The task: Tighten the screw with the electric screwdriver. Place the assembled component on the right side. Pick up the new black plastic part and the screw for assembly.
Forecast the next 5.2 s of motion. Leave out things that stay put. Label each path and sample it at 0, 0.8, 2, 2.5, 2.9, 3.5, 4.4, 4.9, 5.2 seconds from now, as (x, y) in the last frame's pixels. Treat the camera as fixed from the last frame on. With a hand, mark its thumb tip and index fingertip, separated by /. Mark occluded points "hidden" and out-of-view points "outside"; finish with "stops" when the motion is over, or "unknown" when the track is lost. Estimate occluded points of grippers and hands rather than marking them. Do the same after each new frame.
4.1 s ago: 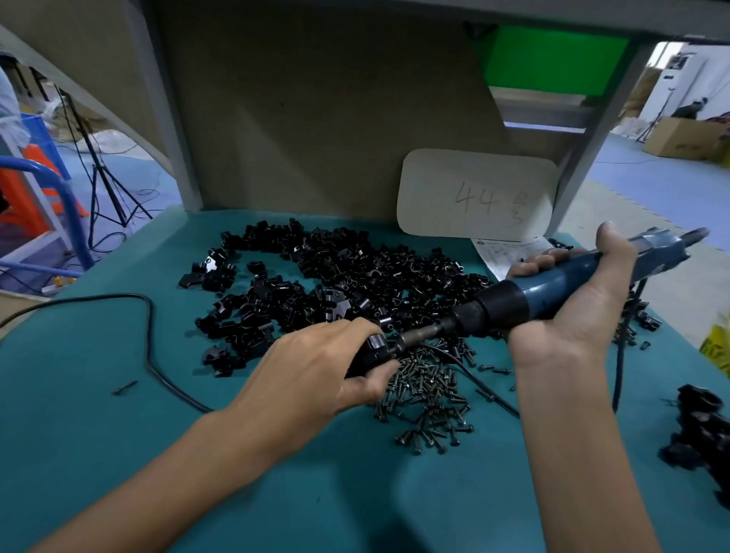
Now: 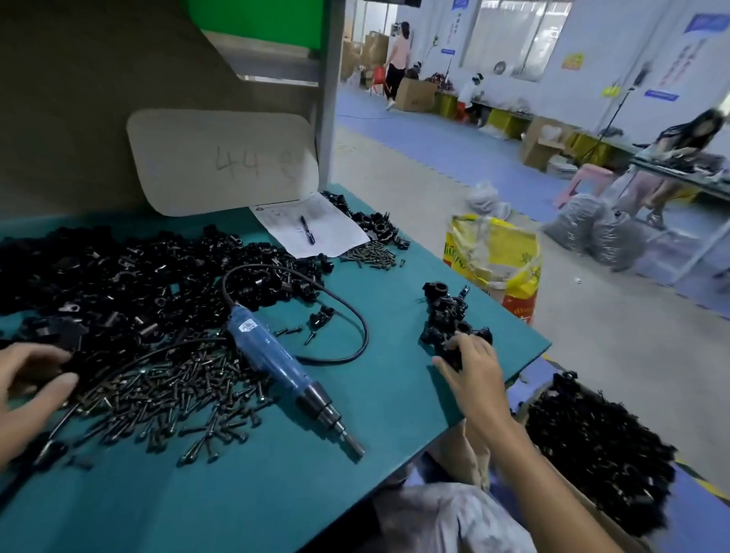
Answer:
black plastic clamp piece: hidden hidden (357, 304) (212, 398) (218, 405) stops
black plastic clamp half: hidden hidden hidden hidden hidden hidden outside outside (71, 388)
small black plastic part: (46, 453) (46, 453) (17, 461) (40, 441) hidden hidden hidden hidden hidden

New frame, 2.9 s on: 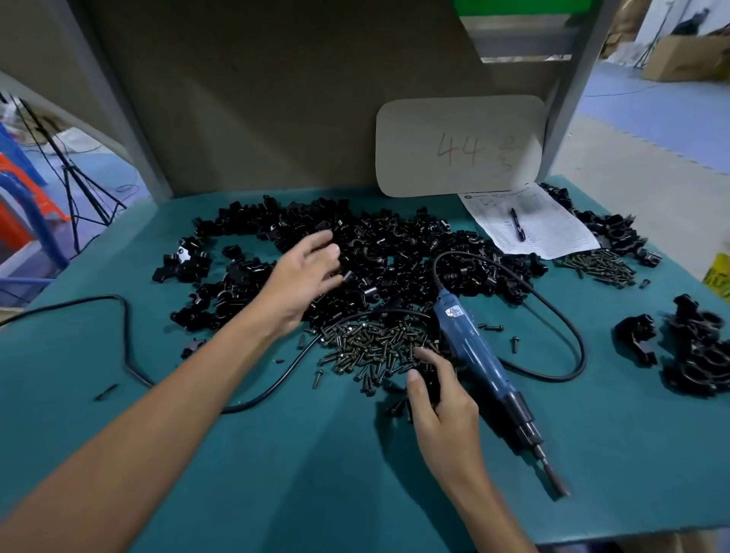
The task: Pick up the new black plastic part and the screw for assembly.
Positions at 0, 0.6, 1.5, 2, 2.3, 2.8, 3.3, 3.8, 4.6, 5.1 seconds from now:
black plastic clamp piece: (425, 377) (432, 377) (429, 379) (429, 375) (427, 377) (405, 371) (383, 376) (377, 376) stops
black plastic clamp half: hidden hidden (247, 293) (270, 286) (328, 323) (368, 369) (365, 378) (360, 385) stops
left hand: (336, 251)/(336, 237) (269, 263)/(258, 269) (256, 286)/(253, 295) (259, 247)/(280, 277) (359, 335)/(333, 311) (384, 374)/(385, 349) (381, 377)/(375, 345) (384, 383)/(380, 348) (385, 386)/(381, 347) (380, 382)/(382, 354)
right hand: (413, 374)/(413, 347) (415, 371)/(411, 357) (410, 374)/(421, 340) (409, 373)/(415, 352) (407, 373)/(420, 343) (396, 376)/(401, 344) (394, 386)/(388, 367) (392, 389)/(386, 384) (389, 391)/(382, 390) (391, 387)/(379, 372)

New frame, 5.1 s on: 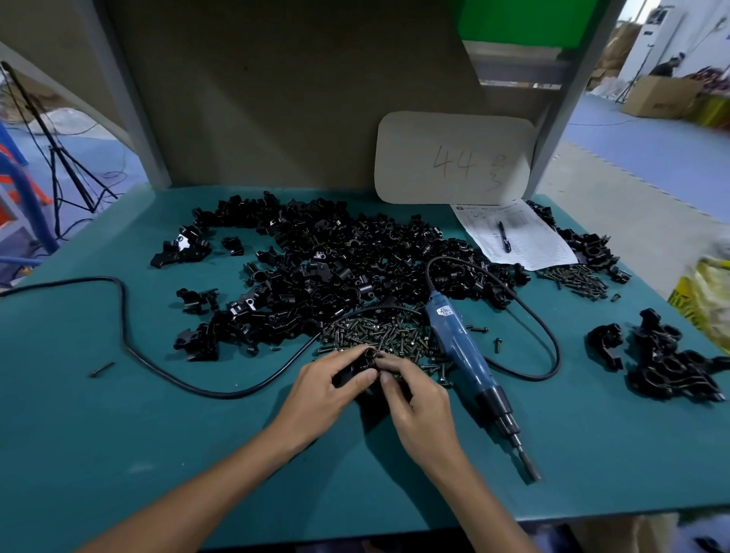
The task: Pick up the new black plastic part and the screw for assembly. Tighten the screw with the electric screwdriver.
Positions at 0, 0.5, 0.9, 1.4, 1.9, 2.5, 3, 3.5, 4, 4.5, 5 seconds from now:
blue electric screwdriver: (476, 369) (476, 369) (476, 369) (476, 369) (476, 369) (471, 364) (511, 312) (486, 324) (483, 323) (482, 320) (474, 314)
left hand: (374, 371)/(377, 345) (374, 373)/(364, 341) (374, 372)/(366, 341) (374, 374)/(372, 347) (376, 376)/(371, 345) (374, 373)/(367, 344) stops
right hand: (384, 376)/(373, 362) (428, 364)/(425, 355) (396, 362)/(392, 360) (386, 365)/(377, 356) (383, 361)/(383, 372) (446, 355)/(472, 334) (535, 257)/(517, 281) (497, 276)/(489, 289) (504, 275)/(494, 291) (481, 283)/(489, 296) (486, 281)/(479, 290)

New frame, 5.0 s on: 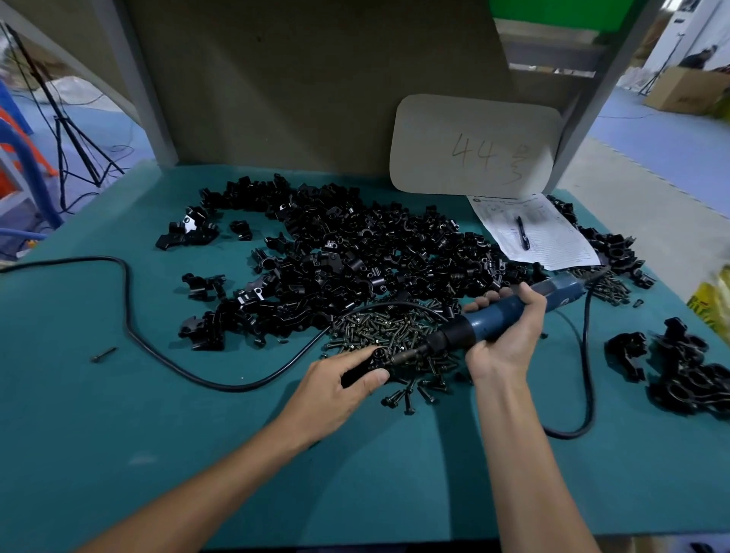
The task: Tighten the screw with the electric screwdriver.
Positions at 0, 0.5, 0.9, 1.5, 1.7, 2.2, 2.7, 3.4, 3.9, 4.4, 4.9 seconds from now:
blue electric screwdriver: (497, 318) (501, 318) (502, 316) (497, 319) (496, 320) (495, 319) (494, 318) (494, 311) (507, 307) (536, 382) (538, 390)
black plastic clamp piece: (372, 364) (370, 363) (370, 360) (369, 361) (370, 362) (369, 365) (371, 374) (372, 373) (372, 377) (355, 357) (371, 363)
black plastic clamp half: (355, 374) (354, 373) (354, 372) (353, 372) (354, 372) (363, 374) (364, 380) (367, 379) (363, 384) (345, 361) (361, 367)
left hand: (385, 370)/(374, 341) (384, 368)/(375, 342) (382, 367)/(369, 339) (381, 369)/(365, 335) (382, 370)/(367, 337) (386, 371)/(375, 365) (390, 379)/(371, 379) (389, 380)/(363, 379) (395, 389)/(381, 381) (384, 358)/(367, 332) (394, 380)/(376, 351)
right hand: (510, 282)/(501, 292) (507, 275)/(509, 293) (507, 278)/(508, 292) (501, 282)/(507, 297) (501, 284)/(506, 298) (501, 278)/(504, 295) (500, 278)/(507, 294) (491, 271)/(500, 284) (522, 252)/(508, 275) (497, 370)/(526, 364) (430, 355)/(433, 351)

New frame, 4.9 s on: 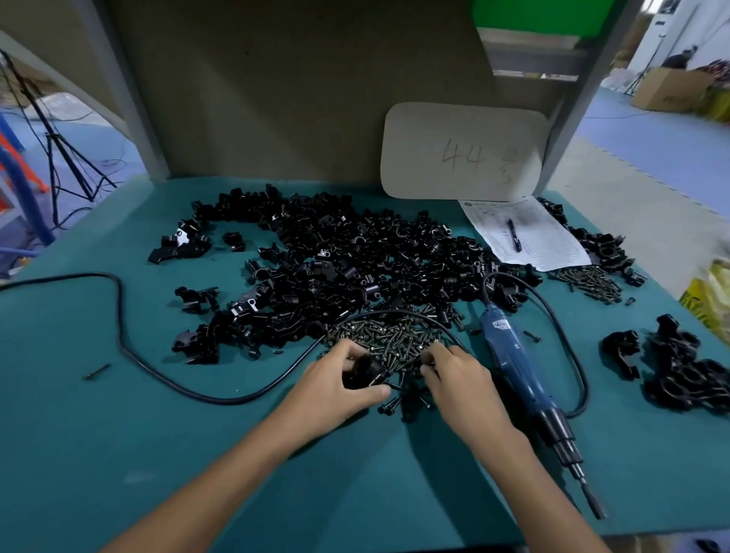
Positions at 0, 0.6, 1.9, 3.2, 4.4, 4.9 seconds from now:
blue electric screwdriver: (533, 391) (533, 391) (533, 391) (490, 344) (478, 341) (477, 340)
left hand: (390, 387)/(370, 358) (374, 373)/(373, 345) (375, 384)/(378, 358) (377, 376)/(366, 370) (385, 382)/(360, 368) (381, 380)/(356, 372)
right hand: (425, 360)/(428, 356) (401, 356)/(396, 354) (376, 353)/(399, 382) (524, 322)/(516, 325) (509, 315)/(491, 316) (510, 319)/(479, 314)

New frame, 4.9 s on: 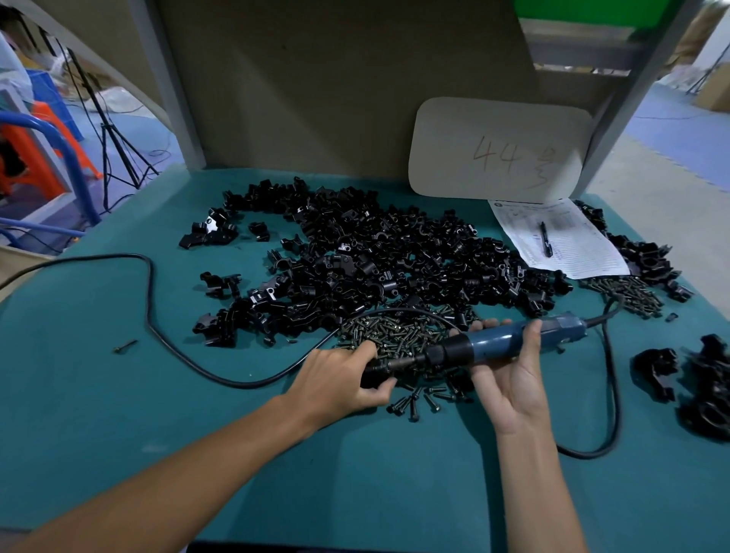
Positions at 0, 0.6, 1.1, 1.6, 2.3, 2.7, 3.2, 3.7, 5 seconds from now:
blue electric screwdriver: (493, 345) (488, 345) (491, 344) (491, 350) (493, 350) (492, 348) (536, 358) (520, 371) (520, 371)
right hand: (530, 327)/(497, 318) (487, 327)/(501, 319) (488, 325)/(540, 323) (529, 324)/(510, 325) (523, 324)/(514, 328) (499, 328)/(521, 324) (523, 327)/(534, 327) (394, 363)/(385, 349) (443, 341)/(449, 346)

